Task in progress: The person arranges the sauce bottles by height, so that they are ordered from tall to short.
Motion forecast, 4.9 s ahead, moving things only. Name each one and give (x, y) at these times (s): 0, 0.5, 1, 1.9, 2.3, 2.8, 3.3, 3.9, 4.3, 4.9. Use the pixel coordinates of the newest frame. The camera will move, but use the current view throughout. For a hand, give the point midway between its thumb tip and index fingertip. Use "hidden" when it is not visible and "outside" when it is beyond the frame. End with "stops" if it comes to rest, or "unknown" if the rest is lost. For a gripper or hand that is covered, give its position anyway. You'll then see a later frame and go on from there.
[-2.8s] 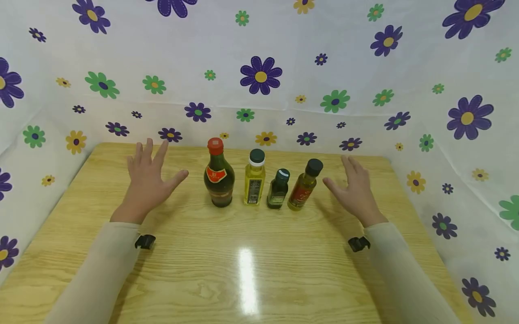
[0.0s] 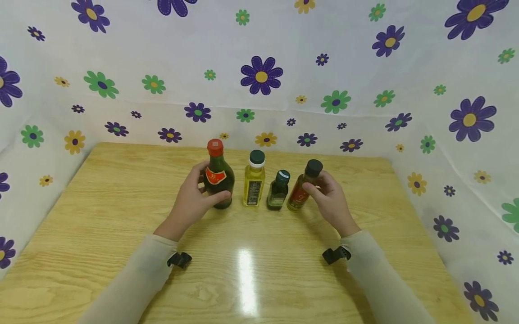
tall green bottle with red cap: (218, 178) (218, 179) (209, 172) (211, 155) (214, 149) stops
left hand: (224, 176) (223, 178) (215, 171) (217, 153) (219, 149) unknown

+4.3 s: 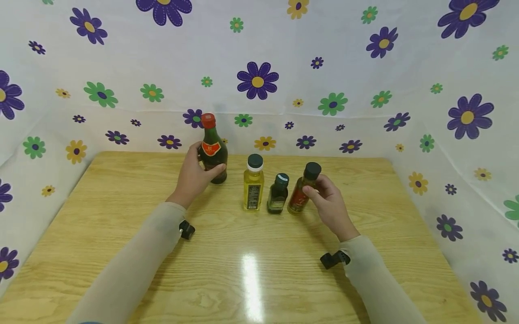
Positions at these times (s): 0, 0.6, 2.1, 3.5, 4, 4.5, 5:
left hand: (218, 154) (206, 149) (249, 177) (259, 175) (257, 174) (257, 175) (255, 179)

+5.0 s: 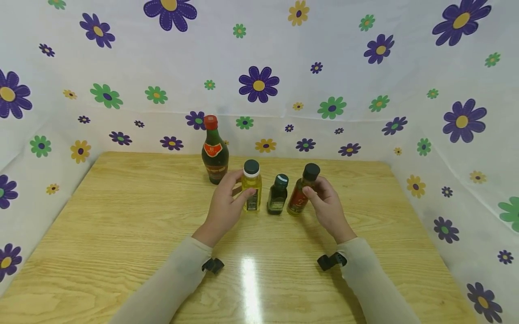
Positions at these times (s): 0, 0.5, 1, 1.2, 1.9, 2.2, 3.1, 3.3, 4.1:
square yellow oil bottle: (252, 185) (244, 182) (243, 171) (246, 168) (248, 162) (249, 159) stops
left hand: (256, 180) (246, 175) (245, 163) (248, 160) (250, 153) (251, 151) stops

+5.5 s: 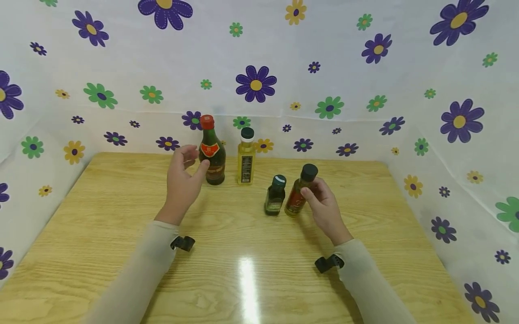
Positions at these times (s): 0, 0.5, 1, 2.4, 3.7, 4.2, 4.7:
red-labeled bottle with black cap: (299, 191) (299, 191) (300, 191) (300, 191) (305, 172) (281, 161) (272, 160)
left hand: (207, 154) (208, 145) (213, 144) stops
right hand: (302, 183) (302, 183) (302, 183) (302, 184) (307, 161) (282, 154) (272, 152)

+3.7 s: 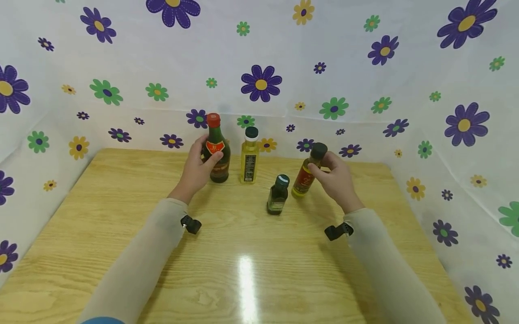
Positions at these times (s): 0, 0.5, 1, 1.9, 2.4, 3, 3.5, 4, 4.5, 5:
red-labeled bottle with black cap: (308, 172) (285, 161) (275, 159) stops
right hand: (310, 161) (286, 154) (275, 151) (274, 153) (274, 154) (288, 151) (304, 166) (290, 185) (281, 187) (280, 188)

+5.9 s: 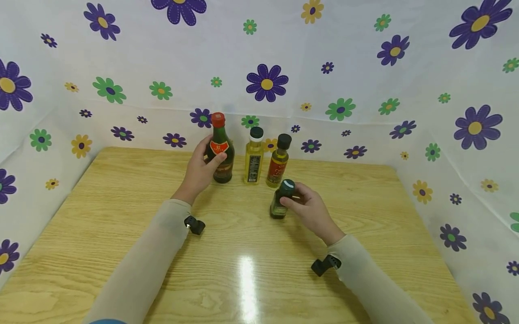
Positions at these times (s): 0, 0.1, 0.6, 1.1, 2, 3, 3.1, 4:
small dark green bottle: (281, 199) (282, 200) (289, 195) (301, 190) (312, 177) (306, 173) (305, 173) (301, 170)
right hand: (282, 192) (283, 192) (292, 186) (305, 181) (314, 169) (309, 164) (307, 163) (303, 160)

